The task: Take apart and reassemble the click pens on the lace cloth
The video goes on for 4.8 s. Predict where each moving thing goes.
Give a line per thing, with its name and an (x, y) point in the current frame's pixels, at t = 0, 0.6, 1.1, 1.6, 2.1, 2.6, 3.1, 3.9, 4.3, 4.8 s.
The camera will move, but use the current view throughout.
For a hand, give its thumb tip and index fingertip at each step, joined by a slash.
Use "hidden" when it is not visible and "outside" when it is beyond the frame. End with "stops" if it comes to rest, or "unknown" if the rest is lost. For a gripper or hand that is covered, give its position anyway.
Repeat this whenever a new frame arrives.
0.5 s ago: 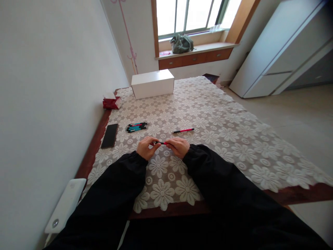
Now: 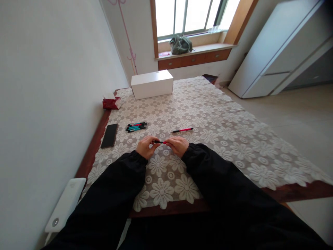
red click pen: (164, 142) (164, 142) (164, 142) (164, 143) (164, 138) (166, 140) (165, 142) (184, 133) stops
left hand: (160, 144)/(159, 142) (158, 142)/(156, 144) (159, 143)/(157, 142) (159, 143)/(158, 142) (156, 140)/(154, 137) (159, 144)/(157, 142) (158, 145)/(158, 143) (141, 136)/(136, 128) (141, 137)/(136, 129) (139, 137)/(140, 132)
right hand: (166, 144)/(164, 144) (166, 143)/(165, 144) (166, 143)/(165, 144) (166, 144)/(165, 145) (171, 135)/(173, 137) (172, 136)/(170, 137) (171, 144)/(171, 139) (190, 133)/(189, 133) stops

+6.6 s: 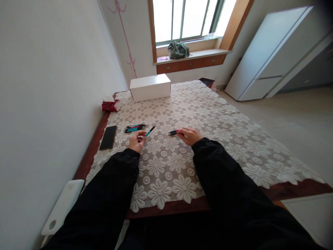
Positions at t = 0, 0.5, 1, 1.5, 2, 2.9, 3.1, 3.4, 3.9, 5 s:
teal click pen: (148, 134) (163, 145) (163, 146) stops
left hand: (147, 138)/(146, 133) (166, 153)/(163, 154) (161, 149)/(160, 146) (161, 149)/(160, 150) (160, 149)/(158, 153) (162, 149)/(161, 151) (163, 151)/(161, 152) (161, 150)/(160, 154) (160, 146)/(159, 148) (162, 151)/(161, 148)
right hand: (178, 134)/(177, 136) (162, 148)/(160, 147) (165, 148)/(165, 148) (166, 148)/(169, 150) (165, 149)/(168, 151) (165, 148)/(169, 151) (165, 148)/(169, 151) (163, 151)/(168, 152) (164, 149)/(166, 149) (164, 151)/(163, 148)

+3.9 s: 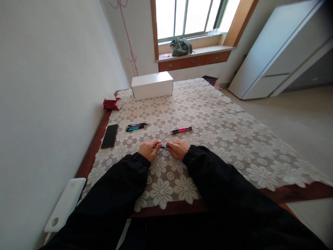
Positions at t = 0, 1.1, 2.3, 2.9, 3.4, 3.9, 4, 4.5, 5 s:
teal click pen: (164, 147) (165, 148) (167, 147) (174, 141) (176, 141) hidden hidden hidden hidden
left hand: (162, 146)/(161, 147) (164, 151)/(163, 147) (162, 147)/(160, 151) (158, 147)/(161, 147) (162, 149)/(165, 148) (159, 148)/(164, 146) (158, 147)/(165, 147) (158, 147)/(164, 141) (157, 145)/(162, 143)
right hand: (166, 149)/(168, 148) (166, 150)/(165, 148) (168, 148)/(165, 147) (175, 144)/(171, 144) (167, 147)/(167, 148) (172, 144)/(171, 146) stops

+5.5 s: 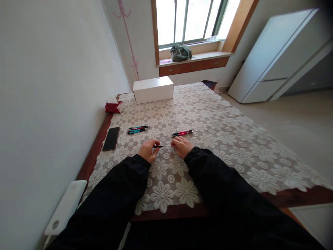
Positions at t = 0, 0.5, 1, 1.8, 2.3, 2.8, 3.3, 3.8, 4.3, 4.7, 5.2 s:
left hand: (157, 149)/(159, 146) (158, 149)/(158, 147) (157, 148)/(157, 147) (160, 152)/(160, 152) (159, 150)/(160, 149) (159, 149)/(161, 149) (159, 149)/(161, 149) (159, 149)/(161, 149) (163, 153)/(166, 150) (166, 158)/(170, 151) (167, 159)/(170, 149)

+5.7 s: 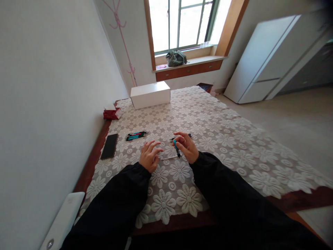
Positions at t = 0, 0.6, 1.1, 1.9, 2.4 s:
left hand: (156, 157)/(163, 152) (155, 162)/(161, 156) (164, 161)/(164, 158) (163, 156)/(162, 155) (118, 143)/(111, 139)
right hand: (176, 143)/(175, 136) (175, 144)/(174, 137) (176, 143)/(181, 128) (175, 144)/(173, 142) (175, 144)/(173, 143)

